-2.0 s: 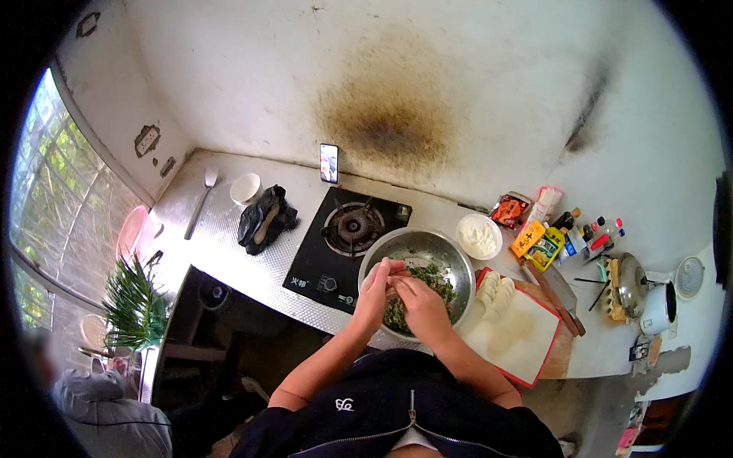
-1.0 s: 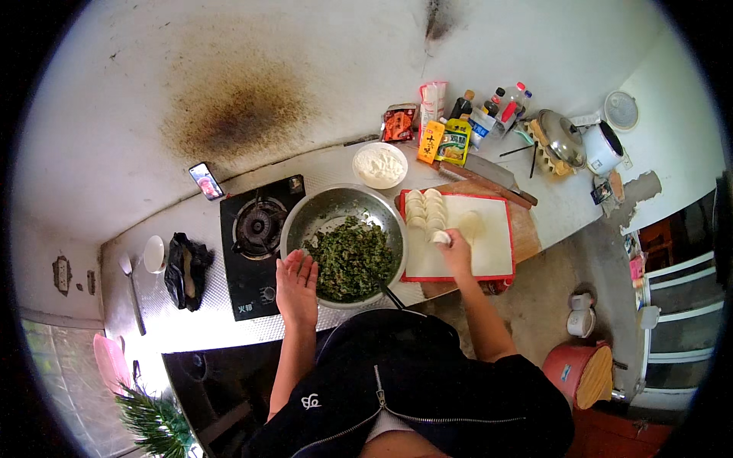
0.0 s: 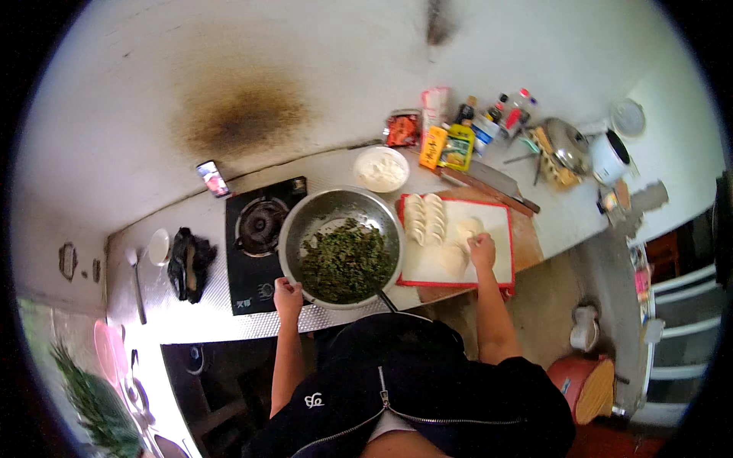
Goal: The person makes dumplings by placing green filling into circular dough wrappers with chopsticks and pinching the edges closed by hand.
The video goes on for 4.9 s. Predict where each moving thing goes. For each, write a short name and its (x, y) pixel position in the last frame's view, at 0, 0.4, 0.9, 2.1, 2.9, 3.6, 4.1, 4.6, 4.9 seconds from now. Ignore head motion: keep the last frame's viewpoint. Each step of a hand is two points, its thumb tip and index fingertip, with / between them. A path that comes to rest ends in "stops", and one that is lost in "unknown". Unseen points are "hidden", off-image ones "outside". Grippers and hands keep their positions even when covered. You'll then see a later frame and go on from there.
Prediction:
round dough wrapper: (470, 229) (462, 229) (343, 279) (300, 285) (287, 283) (294, 280) stops
pair of black chopsticks: (385, 299) (385, 299) (385, 299) (388, 230) (393, 236) (400, 240) (399, 238) (398, 235) (388, 245)
left hand: (298, 284)/(288, 282) (306, 284)/(295, 277) (335, 270)/(350, 264) (299, 277)/(297, 273) (282, 278)/(284, 267) (295, 276)/(291, 270) stops
right hand: (471, 240)/(478, 237) (455, 228)/(461, 225) (360, 263)/(352, 254) (380, 234)/(381, 233) (384, 239)/(382, 236) (388, 242)/(386, 239) (387, 240)/(385, 237) (389, 237)/(387, 234) (378, 249)/(374, 246)

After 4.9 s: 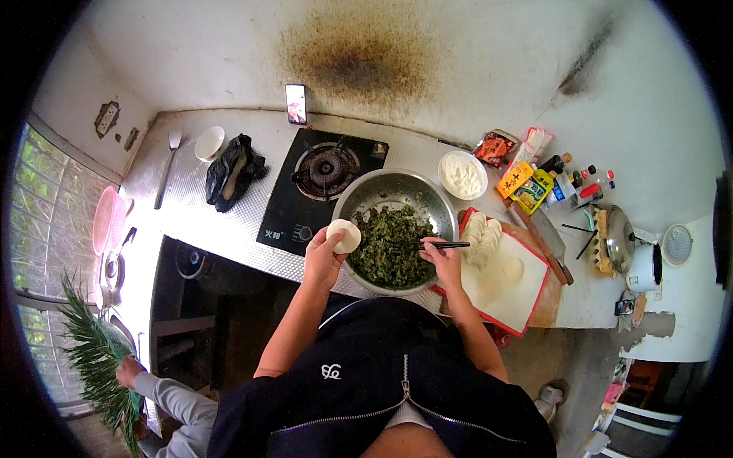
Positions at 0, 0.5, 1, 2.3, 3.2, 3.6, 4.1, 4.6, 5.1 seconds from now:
round dough wrapper: (344, 236) (339, 239) (339, 242) (367, 226) (350, 232) (346, 235) (366, 236) (370, 240) (373, 245)
pair of black chopsticks: (440, 245) (441, 247) (440, 246) (419, 281) (443, 243) (448, 245) (435, 234) stops
left hand: (341, 231)/(341, 225) (336, 233)/(339, 226) (334, 237)/(337, 230) (349, 219)/(362, 215) (342, 227)/(353, 221) (338, 230)/(348, 223) (354, 228)/(368, 226) (356, 230)/(374, 227) (358, 233)/(376, 230)
right hand: (428, 244)/(425, 240) (429, 243)/(425, 240) (428, 243)/(425, 241) (406, 274)/(403, 268) (432, 239)/(429, 234) (438, 241)/(433, 238) (447, 233)/(438, 228) stops

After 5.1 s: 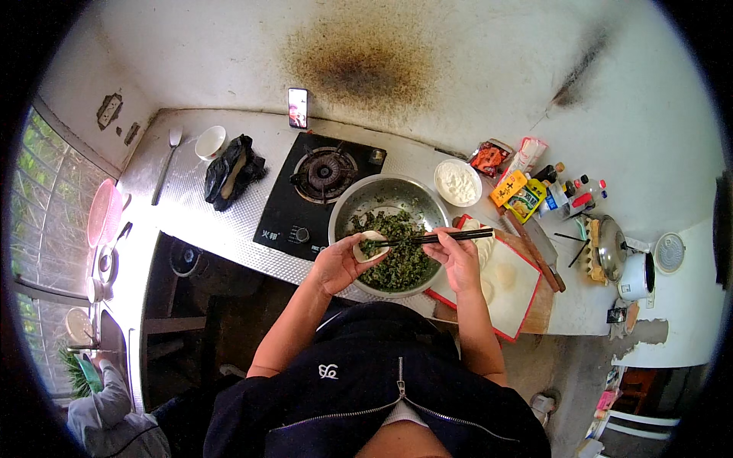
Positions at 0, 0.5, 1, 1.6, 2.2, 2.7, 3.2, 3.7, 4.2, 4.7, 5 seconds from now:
round dough wrapper: (370, 246) (375, 251) (358, 242) (373, 258) (378, 267) (383, 264) (379, 255) stops
pair of black chopsticks: (433, 238) (430, 241) (442, 251) (421, 305) stops
left hand: (356, 234)/(374, 232) (358, 235)/(378, 236) (342, 229)/(363, 229) (361, 246)/(378, 244) (387, 268)/(392, 255) (385, 272)/(387, 254) (376, 262)/(381, 246) (380, 264)/(382, 247) (386, 265)/(388, 250) (391, 268)/(393, 248) (390, 266)/(388, 242)
right hand: (442, 236)/(435, 232) (442, 237)/(435, 232) (435, 251)/(429, 246) (387, 272)/(386, 262) (395, 261)/(399, 256) (396, 264)/(403, 250) (403, 262)/(401, 253) (405, 260)/(405, 248) (409, 259)/(409, 251) (405, 260)/(408, 257) (400, 262)/(402, 252)

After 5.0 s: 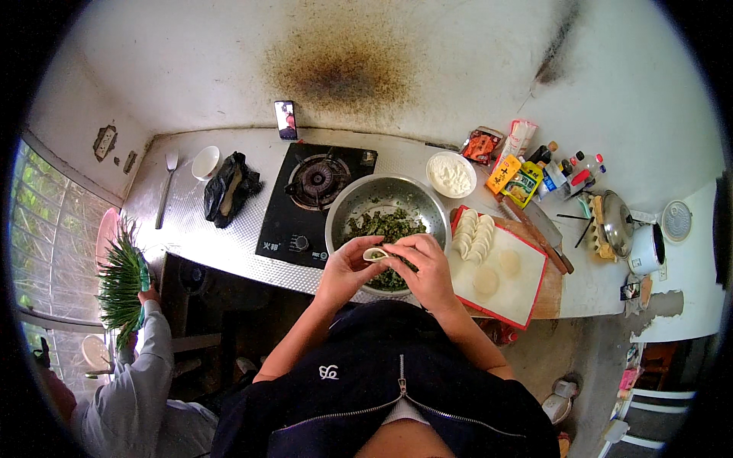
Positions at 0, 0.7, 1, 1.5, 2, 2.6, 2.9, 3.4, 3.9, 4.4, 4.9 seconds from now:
round dough wrapper: (376, 254) (381, 256) (387, 256) (390, 260) (391, 263) (393, 257) (391, 260) (394, 252) (394, 256) (393, 249) (392, 247)
left hand: (384, 264)/(381, 240) (387, 266)/(388, 255) (391, 270)/(392, 257) (392, 271)/(394, 256) (391, 271)/(396, 256) (380, 256)/(390, 251) (380, 257)/(390, 252) (383, 255)/(391, 246) (387, 264)/(392, 250) (392, 258)/(394, 246) (390, 252)/(389, 241)
right hand: (392, 259)/(393, 248) (395, 254)/(396, 248) (398, 250)/(400, 248) (400, 250)/(399, 245) (405, 245)/(406, 245) (406, 243)/(408, 253) (404, 246)/(408, 254) (405, 248)/(407, 256) (407, 260)/(407, 269) (410, 261)/(412, 269) (407, 258)/(407, 266)

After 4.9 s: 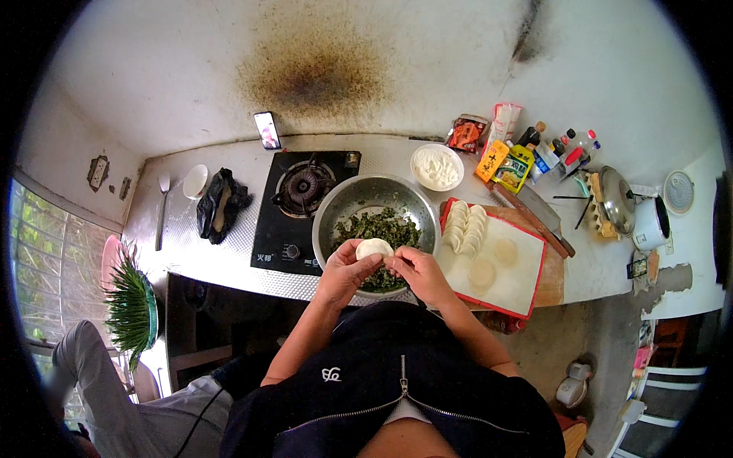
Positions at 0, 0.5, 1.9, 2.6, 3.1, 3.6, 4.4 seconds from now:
round dough wrapper: (374, 250) (368, 253) (442, 252) (472, 269) (487, 277) (495, 277) (468, 255)
left hand: (373, 255)/(372, 243) (370, 258)/(369, 248) (438, 250)/(441, 249) (473, 272)/(474, 265) (484, 282)/(486, 269) (492, 279)/(491, 269) (464, 248)/(459, 243)
right hand: (390, 260)/(392, 267) (439, 195)/(437, 192) (457, 245)/(457, 240) (510, 283)/(517, 271) (485, 289)/(499, 266) (500, 284)/(501, 274) (472, 266)/(473, 259)

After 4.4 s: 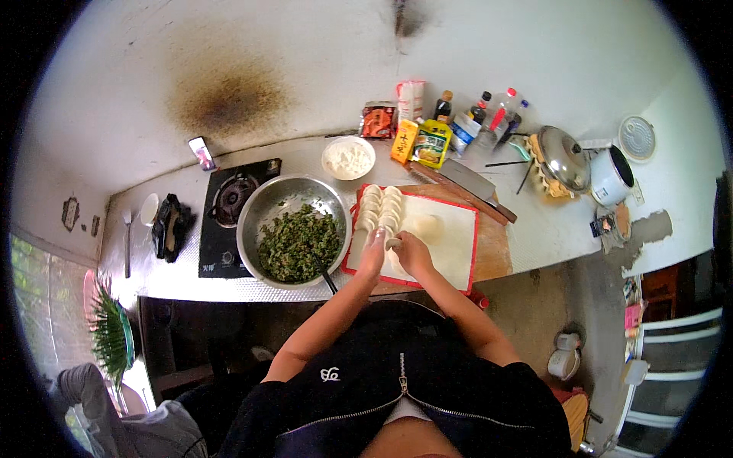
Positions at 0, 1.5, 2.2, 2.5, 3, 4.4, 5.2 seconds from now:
left hand: (379, 230)/(379, 227) (237, 188)/(237, 193) (229, 159)/(228, 166) (231, 159)/(230, 165) (234, 164)/(232, 169) (284, 254)/(276, 244) (301, 256)/(296, 250)
right hand: (395, 247)/(395, 241) (368, 246)/(368, 237) (351, 267)/(356, 265) (344, 260)/(350, 261) (340, 258)/(344, 253) (367, 271)/(369, 259) (594, 211)/(596, 212)

